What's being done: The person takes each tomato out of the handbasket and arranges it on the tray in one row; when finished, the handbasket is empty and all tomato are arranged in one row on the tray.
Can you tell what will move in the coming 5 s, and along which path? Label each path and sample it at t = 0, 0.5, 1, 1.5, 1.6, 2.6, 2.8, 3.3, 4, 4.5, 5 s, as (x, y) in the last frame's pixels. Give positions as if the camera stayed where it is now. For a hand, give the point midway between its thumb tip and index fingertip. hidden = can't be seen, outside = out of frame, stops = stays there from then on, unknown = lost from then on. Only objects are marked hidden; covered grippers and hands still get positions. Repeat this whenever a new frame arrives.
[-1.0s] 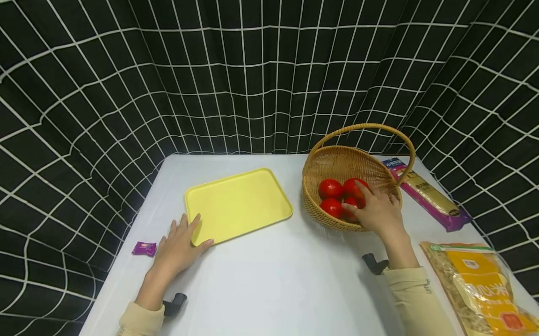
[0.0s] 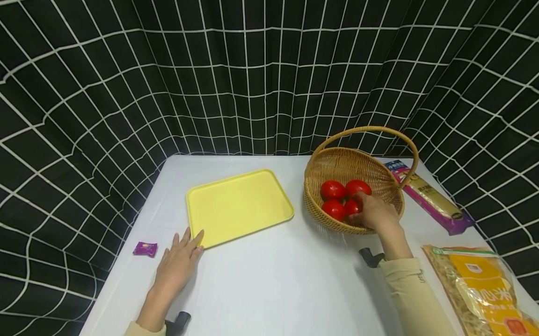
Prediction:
red tomato: (353, 208) (352, 206) (347, 193) (310, 183) (304, 184) (209, 204) (202, 209) stops
right hand: (358, 208) (357, 206) (349, 191) (315, 182) (309, 183) (214, 202) (205, 206) (208, 203) (262, 161) (317, 175) (334, 167)

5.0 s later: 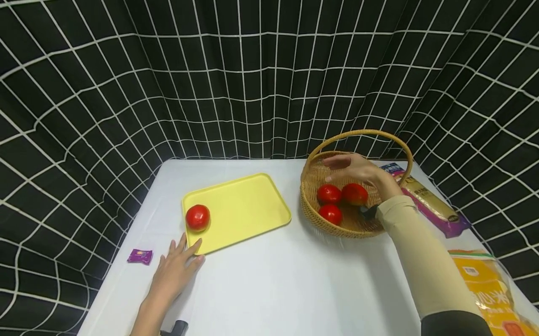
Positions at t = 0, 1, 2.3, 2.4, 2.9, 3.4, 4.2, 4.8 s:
red tomato: (328, 195) (327, 194) (296, 198) (284, 196) (240, 197) (227, 208) stops
right hand: (330, 171) (327, 192) (293, 197) (282, 195) (238, 195) (224, 205) (221, 207) (234, 184)

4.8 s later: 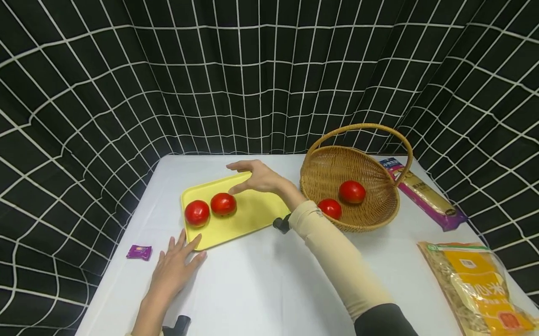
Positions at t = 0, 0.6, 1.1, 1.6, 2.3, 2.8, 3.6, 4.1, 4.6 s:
red tomato: (352, 192) (352, 192) (352, 192) (352, 192) (352, 191) (350, 186) (326, 182) (301, 188) (264, 188)
right hand: (233, 180) (295, 176) (337, 171) (350, 181) (349, 188) (347, 182) (320, 180) (296, 187) (260, 187)

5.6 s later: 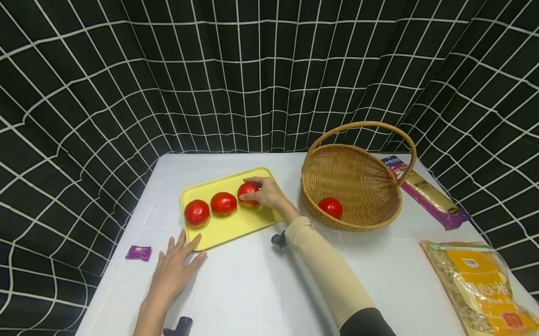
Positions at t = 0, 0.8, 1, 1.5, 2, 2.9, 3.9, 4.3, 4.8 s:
red tomato: (330, 208) (330, 208) (330, 208) (330, 208) (330, 208) (330, 208) (330, 206) (331, 205) (330, 192)
right hand: (247, 188) (246, 186) (250, 183) (257, 173) (283, 177) (337, 194) (332, 206) (333, 203) (332, 190)

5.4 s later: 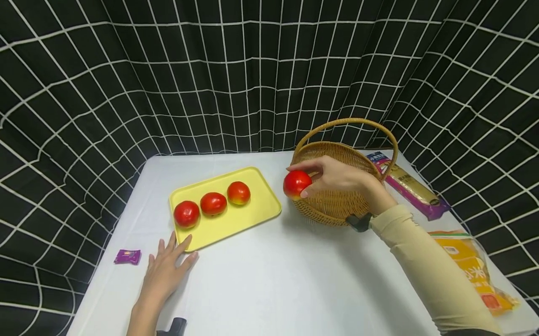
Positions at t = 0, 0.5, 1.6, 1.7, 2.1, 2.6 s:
red tomato: (297, 185) (260, 171) (258, 184) (258, 185) (258, 185) hidden
right hand: (299, 182) (262, 168) (263, 180) stops

